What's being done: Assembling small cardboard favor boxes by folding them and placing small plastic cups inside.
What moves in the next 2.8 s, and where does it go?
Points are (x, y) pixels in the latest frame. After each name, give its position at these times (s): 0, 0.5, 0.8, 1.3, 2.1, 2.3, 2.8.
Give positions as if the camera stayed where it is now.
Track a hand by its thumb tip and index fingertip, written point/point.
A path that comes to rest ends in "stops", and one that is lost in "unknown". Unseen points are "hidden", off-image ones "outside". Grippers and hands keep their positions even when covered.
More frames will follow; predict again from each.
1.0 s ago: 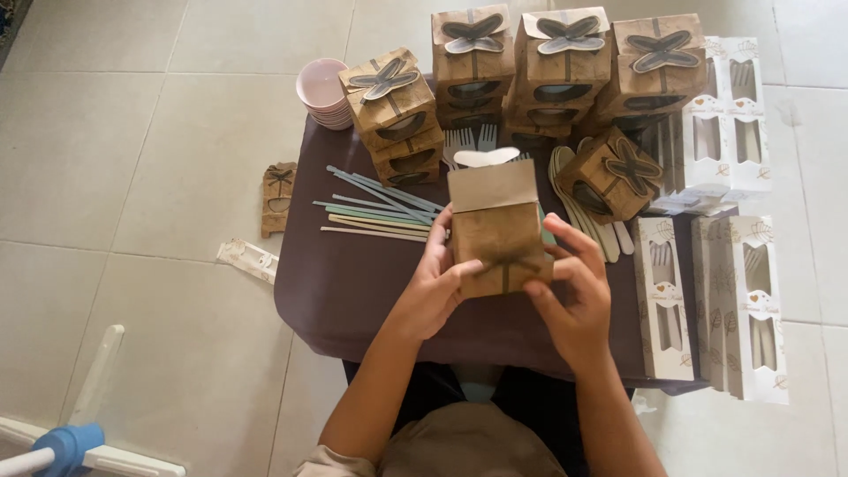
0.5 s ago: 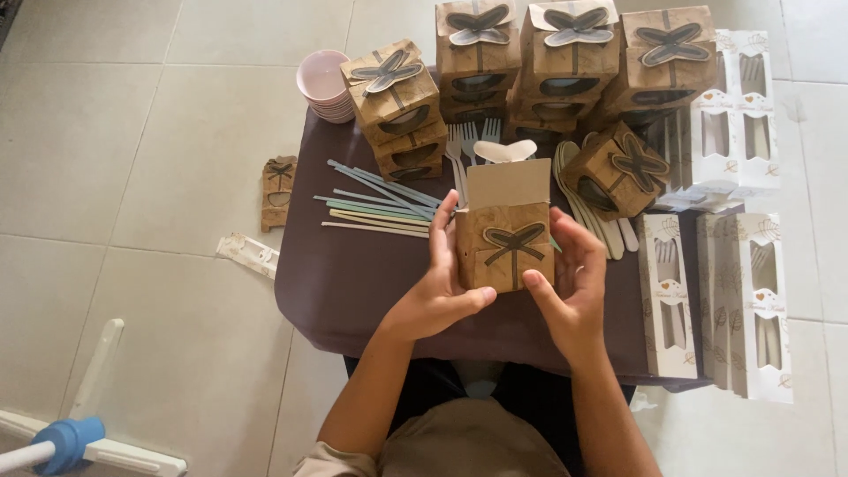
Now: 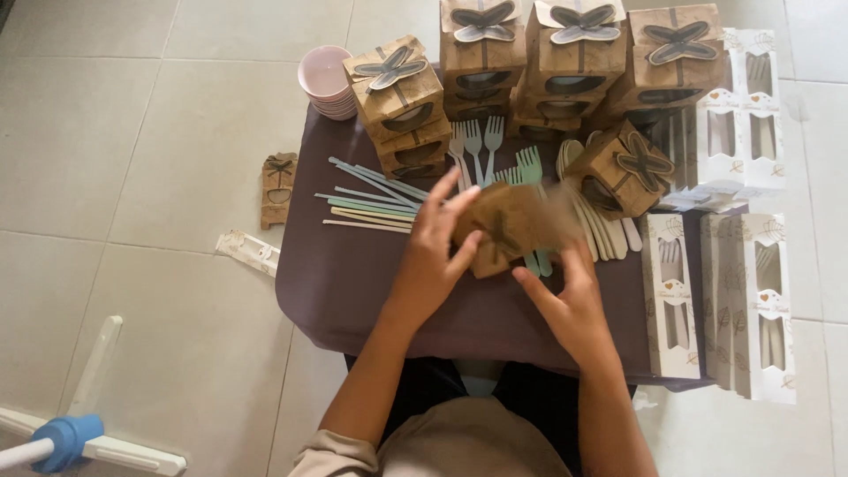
brown cardboard favor box with printed bow: (510, 229) (504, 213) (498, 219) (501, 217) (488, 222) stops
left hand: (479, 232)/(476, 185) (508, 247)/(488, 186) (491, 246)/(499, 212) (491, 247)/(507, 222) (482, 220)/(481, 220) (484, 218)/(481, 214) (468, 211)/(456, 206)
right hand: (517, 267)/(545, 221) (540, 218)/(599, 167) (528, 202)/(544, 163) (536, 197)/(541, 172) (505, 227)/(505, 216) (511, 228)/(512, 222) (512, 233)/(504, 229)

